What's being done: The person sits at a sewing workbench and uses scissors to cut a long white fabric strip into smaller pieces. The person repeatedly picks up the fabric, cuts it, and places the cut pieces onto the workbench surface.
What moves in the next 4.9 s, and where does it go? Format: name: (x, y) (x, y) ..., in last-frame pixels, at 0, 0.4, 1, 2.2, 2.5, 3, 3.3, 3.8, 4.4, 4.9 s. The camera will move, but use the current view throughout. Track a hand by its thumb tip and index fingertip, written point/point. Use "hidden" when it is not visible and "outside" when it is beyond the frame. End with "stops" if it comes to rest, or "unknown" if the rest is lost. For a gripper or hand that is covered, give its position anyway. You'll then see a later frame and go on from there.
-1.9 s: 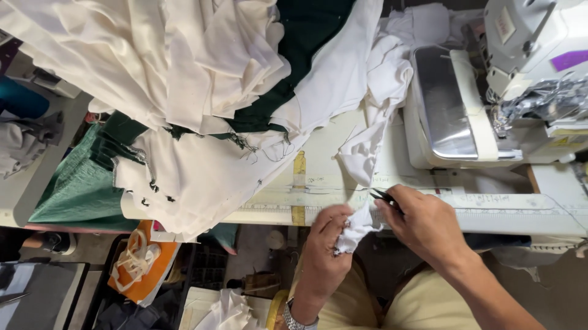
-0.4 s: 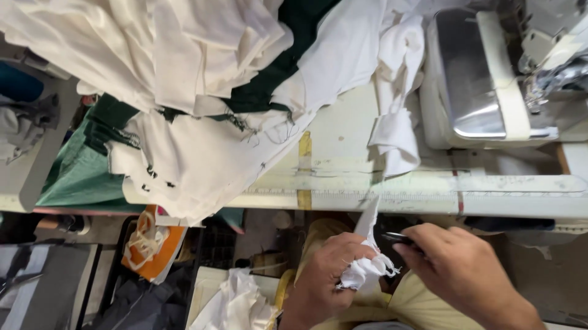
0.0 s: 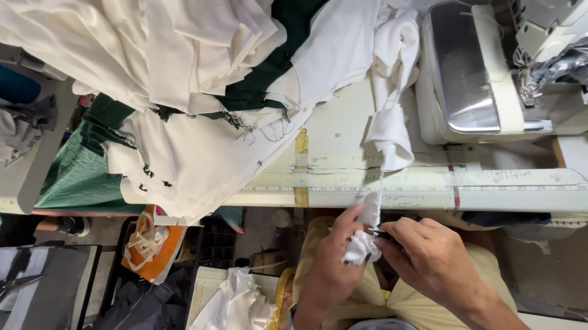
black thread snips: (380, 233) (414, 188) (440, 164) (450, 168) (380, 215) (354, 201) (358, 193) (394, 195) (409, 196) (412, 210)
long white fabric strip: (390, 96) (390, 96) (390, 96) (356, 106) (367, 136) (369, 138) (371, 124) (382, 124) (384, 110) (393, 111)
bunch of white fabric pieces: (362, 242) (372, 228) (239, 136) hidden hidden hidden hidden hidden hidden hidden
bunch of white fabric pieces: hidden hidden hidden hidden hidden hidden hidden (359, 229) (386, 201) (387, 212)
left hand: (371, 254)/(367, 215) (372, 233)/(378, 213) (253, 114)/(234, 88) (318, 191)/(326, 177) (318, 246)/(323, 231) (328, 253)/(328, 244) (336, 224)/(312, 191) (355, 238)/(371, 229) (386, 203)/(393, 186) (386, 218)/(391, 198)
right hand: (381, 244)/(385, 234) (411, 196)/(426, 195) (426, 169)/(431, 164) (434, 171)/(438, 168) (377, 220)/(385, 209) (353, 210)/(362, 204) (351, 201)/(359, 191) (392, 202)/(403, 196) (411, 204)/(422, 205) (408, 218)/(419, 214)

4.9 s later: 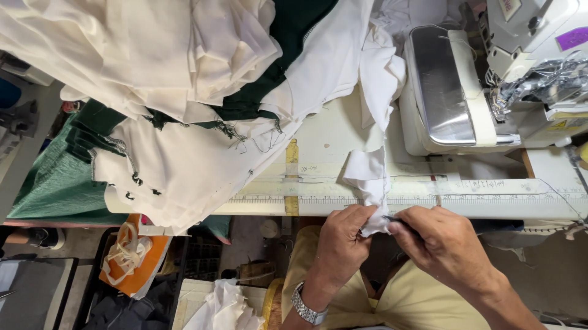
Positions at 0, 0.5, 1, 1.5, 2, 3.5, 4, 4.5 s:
black thread snips: (398, 222) (400, 213) (404, 199) (407, 226) (387, 201) (445, 207) (376, 203) (376, 220)
long white fabric strip: (379, 128) (380, 127) (382, 120) (386, 127) (374, 128) (362, 125) (364, 124) (370, 133)
bunch of white fabric pieces: (375, 225) (379, 244) (381, 246) (383, 232) (371, 245) hidden hidden hidden
left hand: (373, 230)/(378, 211) (377, 246)/(381, 238) (383, 259)/(378, 252) (375, 241)/(384, 214) (363, 255)/(370, 227) (360, 232)/(360, 228) (369, 217)/(358, 191) (354, 253)/(353, 237)
right hand: (394, 230)/(404, 225) (392, 219)/(401, 211) (401, 206)/(416, 204) (401, 231)/(407, 227) (387, 206)/(401, 209) (432, 213)/(436, 202) (379, 214)/(382, 201) (375, 230)/(382, 218)

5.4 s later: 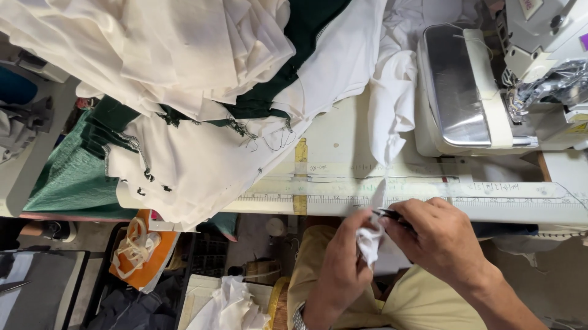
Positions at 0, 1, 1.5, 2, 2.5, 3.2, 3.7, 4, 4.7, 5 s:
black thread snips: (390, 215) (410, 207) (394, 225) (395, 185) (427, 299) (400, 217) (444, 181) (446, 182) (474, 202) (383, 236)
long white fabric strip: (390, 124) (386, 135) (389, 128) (389, 129) (391, 150) (389, 117) (389, 117) (389, 117) (389, 136) (378, 141)
bunch of white fabric pieces: (370, 245) (368, 240) (374, 238) (385, 255) (358, 258) (382, 270) outside (180, 7) (180, 45) (180, 45)
left hand: (370, 251)/(371, 215) (375, 237)/(373, 216) (380, 245)/(380, 206) (390, 256)/(393, 236) (365, 252)/(367, 252) (383, 279)/(391, 268) outside outside (381, 227)/(380, 227) (367, 252)/(366, 247)
right hand: (385, 224)/(394, 215) (405, 216)/(417, 217) (391, 234)/(397, 223) (381, 195)/(397, 171) (418, 309)/(412, 298) (404, 228)/(404, 216) (440, 186)/(447, 174) (440, 188)/(447, 175) (463, 213)/(466, 192) (388, 246)/(389, 229)

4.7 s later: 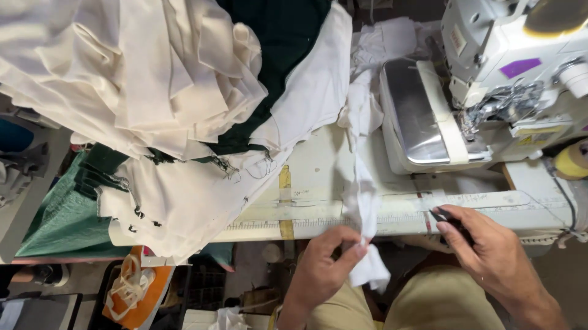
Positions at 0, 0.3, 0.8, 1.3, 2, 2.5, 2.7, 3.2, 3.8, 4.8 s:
black thread snips: (447, 218) (366, 256) (383, 246) (365, 242) (362, 244) (367, 232) (362, 245) (374, 234) (382, 246) (375, 246)
long white fabric strip: (363, 160) (353, 166) (353, 167) (355, 142) (349, 157) (353, 162) (352, 161) (361, 160) stops
bunch of white fabric pieces: hidden hidden (360, 253) (363, 264) (347, 254) (359, 275) (348, 260) (359, 280) stops
left hand: (363, 246)/(362, 247) (350, 272)/(350, 267) (353, 257)/(354, 243) (360, 250)/(361, 224) (356, 259)/(352, 233) (355, 287)/(355, 264) (354, 264)/(352, 240) (357, 287)/(356, 263) (348, 293)/(357, 264) (362, 283)/(353, 244)
right hand: (438, 229)/(439, 209) (372, 266)/(371, 248) (380, 254)/(382, 244) (368, 250)/(371, 240) (362, 252)/(368, 241) (364, 241)/(371, 230) (362, 253)/(366, 243) (374, 243)/(378, 231) (383, 256)/(395, 250) (369, 255)/(373, 244)

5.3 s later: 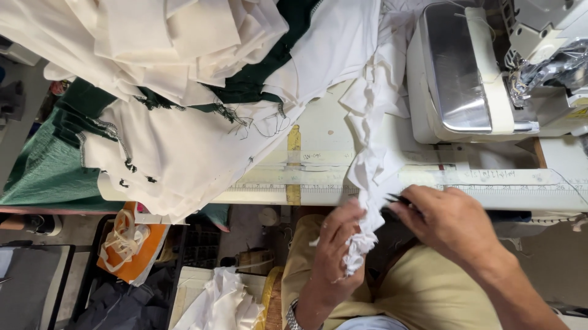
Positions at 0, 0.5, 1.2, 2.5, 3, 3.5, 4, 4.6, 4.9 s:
black thread snips: (400, 200) (400, 217) (395, 221) (392, 225) (393, 204) (395, 216) (389, 216) (394, 191) (391, 188)
long white fabric strip: (375, 128) (384, 132) (380, 150) (385, 130) (380, 137) (377, 132) (384, 138) (386, 129) (398, 137)
bunch of white fabric pieces: (358, 248) (374, 233) (373, 230) (368, 234) (368, 247) (369, 232) (370, 247) stops
left hand: (362, 252)/(368, 231) (372, 243)/(377, 213) (374, 239)/(379, 203) (378, 241)/(374, 200) (372, 255)/(374, 229) (371, 241)/(377, 212) (379, 254)/(379, 229) (379, 261)/(378, 239) (379, 264)/(378, 243)
right hand: (396, 209)/(408, 204) (395, 223)/(403, 219) (393, 224)/(402, 224) (387, 231)/(392, 220) (391, 215)/(407, 207) (394, 221)/(400, 218) (385, 222)/(393, 214) (391, 200)/(405, 195) (390, 192)/(405, 196)

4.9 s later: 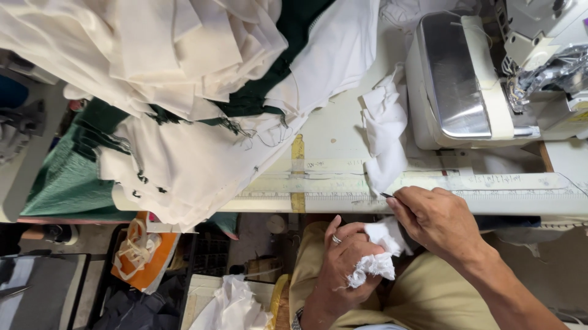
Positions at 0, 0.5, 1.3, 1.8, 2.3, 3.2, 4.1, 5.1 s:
black thread snips: (391, 197) (413, 177) (412, 188) (414, 173) (388, 192) (378, 216) (404, 177) outside
long white fabric strip: (386, 136) (386, 136) (386, 136) (375, 177) (357, 179) (369, 171) (378, 170) (388, 193)
bunch of white fabric pieces: (377, 258) outside (145, 15) stops
left hand: (382, 273)/(380, 252) outside (372, 185)/(356, 159) (343, 224)/(334, 206) (303, 227)/(299, 207) (334, 239)/(329, 241) (355, 232)/(362, 227) (350, 202)/(363, 187)
right hand: (391, 200)/(406, 205) (403, 186)/(411, 156) (404, 196)/(412, 187) (395, 179)/(404, 153) (373, 200)/(377, 181) (372, 222)/(382, 214) (408, 186)/(418, 181) outside

